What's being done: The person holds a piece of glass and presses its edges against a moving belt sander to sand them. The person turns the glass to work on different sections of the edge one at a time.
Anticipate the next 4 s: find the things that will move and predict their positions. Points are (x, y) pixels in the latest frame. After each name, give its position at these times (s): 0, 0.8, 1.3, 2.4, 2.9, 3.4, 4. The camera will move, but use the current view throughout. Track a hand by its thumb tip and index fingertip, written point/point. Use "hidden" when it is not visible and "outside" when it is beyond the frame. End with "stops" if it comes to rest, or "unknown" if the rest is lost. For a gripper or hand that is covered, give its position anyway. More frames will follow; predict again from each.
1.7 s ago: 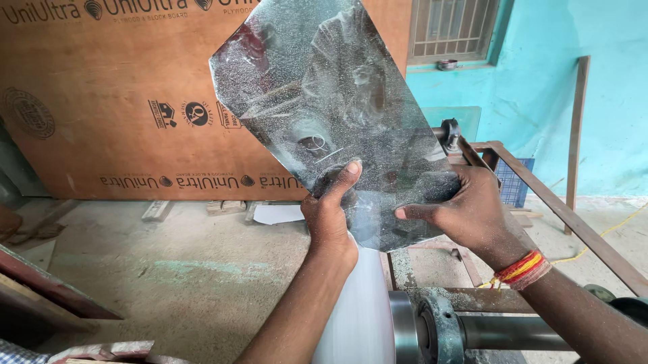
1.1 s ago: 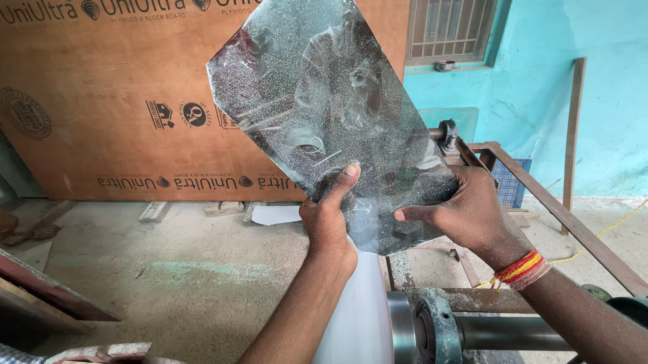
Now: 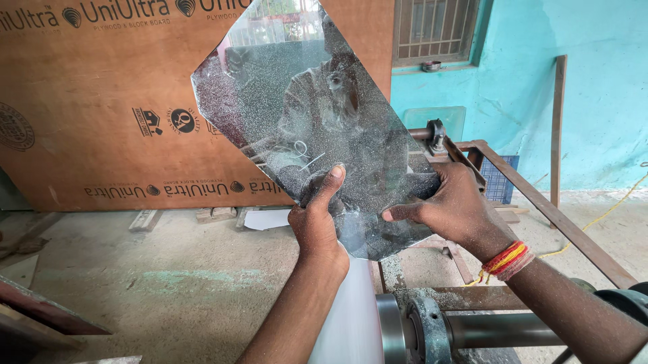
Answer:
glass piece with cut corners: (316, 121) (308, 124) (308, 123) (310, 122) (308, 123) (307, 124) (296, 128)
left hand: (342, 172)/(327, 170) (337, 173)/(325, 172) (337, 173)/(327, 170) (338, 171)/(327, 172) (337, 172)/(327, 175) (336, 173)/(326, 172) (328, 179)/(326, 173)

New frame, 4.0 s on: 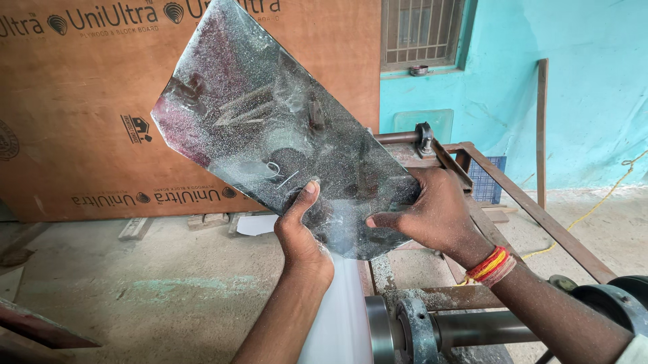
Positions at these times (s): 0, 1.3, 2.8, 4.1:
glass piece with cut corners: (286, 134) (284, 120) (287, 121) (279, 117)
left hand: (317, 184)/(316, 179) (317, 183)/(310, 172) stops

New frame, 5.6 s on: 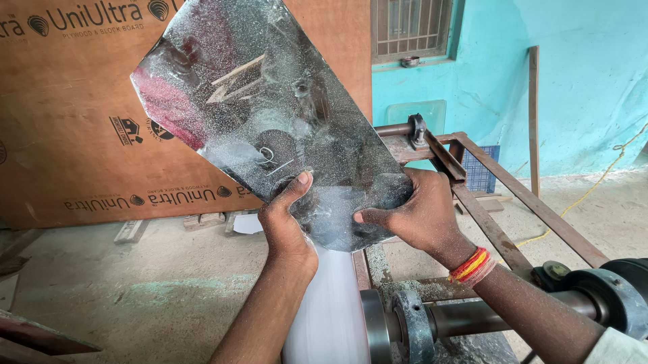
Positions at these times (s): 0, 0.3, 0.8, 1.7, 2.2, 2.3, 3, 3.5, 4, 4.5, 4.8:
glass piece with cut corners: (271, 116) (271, 116) (274, 116) (298, 121) (308, 125) (309, 126) (319, 134) (318, 115) (346, 119) (359, 122) (352, 120)
left hand: (309, 178)/(301, 167) (308, 176)/(301, 165) (311, 176)/(299, 164) (323, 168)/(306, 165) (331, 171)/(314, 174) (333, 170)/(318, 175) (345, 178)/(329, 181) (343, 172)/(323, 168) (365, 180)/(324, 169) (375, 181)/(355, 170) (368, 180)/(343, 167)
right hand: (358, 218)/(374, 192) (356, 219)/(372, 193) (359, 218)/(377, 196) (366, 219)/(379, 191) (371, 221)/(386, 196) (372, 221)/(385, 193) (384, 226)/(397, 197) (381, 220)/(398, 197) (392, 231)/(414, 210) (397, 233)/(418, 209) (392, 232)/(409, 213)

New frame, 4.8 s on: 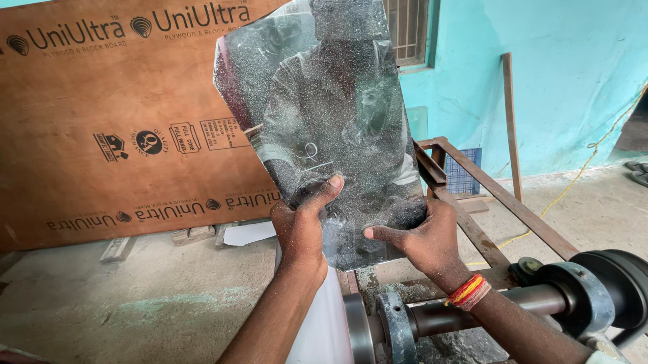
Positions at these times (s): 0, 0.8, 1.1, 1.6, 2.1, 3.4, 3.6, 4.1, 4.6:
glass piece with cut corners: (324, 127) (296, 123) (296, 123) (297, 123) (301, 124) (318, 127) (317, 127) (306, 127) (295, 126)
left hand: (340, 184)/(318, 173) (318, 181)/(294, 168) (318, 180)/(299, 168) (318, 180)/(296, 168) (322, 180)/(305, 175) (333, 183)/(310, 174) (334, 183)/(310, 175) (326, 181)/(308, 175) (319, 180)/(304, 179)
right hand: (369, 233)/(385, 214) (352, 227)/(370, 197) (353, 229)/(371, 203) (352, 228)/(370, 198) (354, 229)/(372, 201) (366, 232)/(385, 215) (365, 233)/(385, 213) (361, 229)/(380, 208) (355, 228)/(376, 206)

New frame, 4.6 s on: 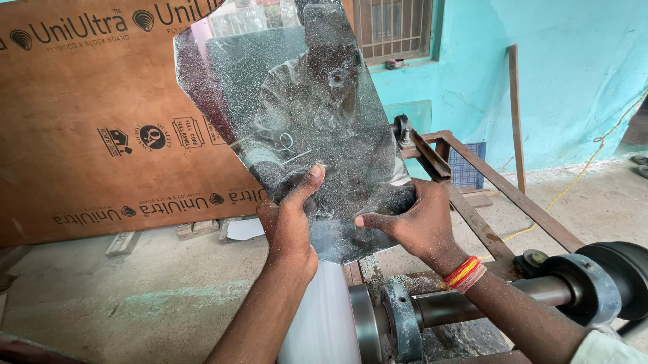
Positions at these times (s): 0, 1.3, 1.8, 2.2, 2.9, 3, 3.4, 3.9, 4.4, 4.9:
glass piece with cut corners: (299, 119) (276, 115) (244, 127) (200, 153) (182, 159) (182, 159) (175, 160) (179, 159) (179, 158) (191, 159)
left hand: (323, 173)/(307, 173) (306, 173)/(288, 170) (277, 173)/(267, 172) (235, 190)/(247, 177) (223, 195)/(234, 186) (223, 195)/(232, 186) (217, 198)/(225, 190) (221, 196)/(227, 196) (220, 195)/(228, 192) (223, 191)/(233, 191)
right hand: (359, 221)/(379, 200) (348, 220)/(369, 196) (328, 218)/(354, 194) (306, 219)/(327, 189) (295, 219)/(313, 186) (294, 220)/(313, 186) (289, 220)/(309, 188) (288, 222)/(308, 187) (289, 221)/(309, 189) (291, 220)/(319, 194)

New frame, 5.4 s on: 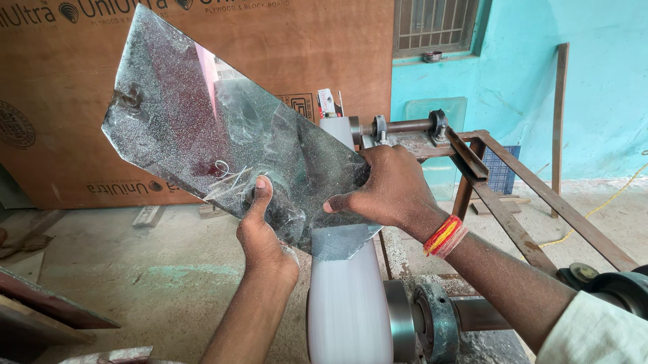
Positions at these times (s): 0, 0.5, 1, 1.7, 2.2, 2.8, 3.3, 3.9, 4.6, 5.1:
glass piece with cut corners: (234, 141) (224, 138) (201, 152) (190, 176) (195, 181) (297, 150) (320, 202) (302, 120) (308, 98) (295, 101)
left hand: (265, 179)/(268, 178) (262, 179)/(262, 172) (237, 191)/(247, 179) (212, 199)/(231, 187) (210, 202)/(232, 194) (262, 140)/(273, 147) (278, 183)/(291, 191) (277, 131)/(276, 137) (284, 160)/(281, 162) (281, 164)/(276, 164)
right hand: (330, 210)/(359, 182) (327, 210)/(348, 177) (312, 212)/(335, 181) (291, 218)/(301, 166) (280, 217)/(290, 169) (340, 182)/(334, 176) (348, 194)/(344, 204) (338, 161)/(332, 171) (331, 177)/(331, 173) (333, 179)/(337, 186)

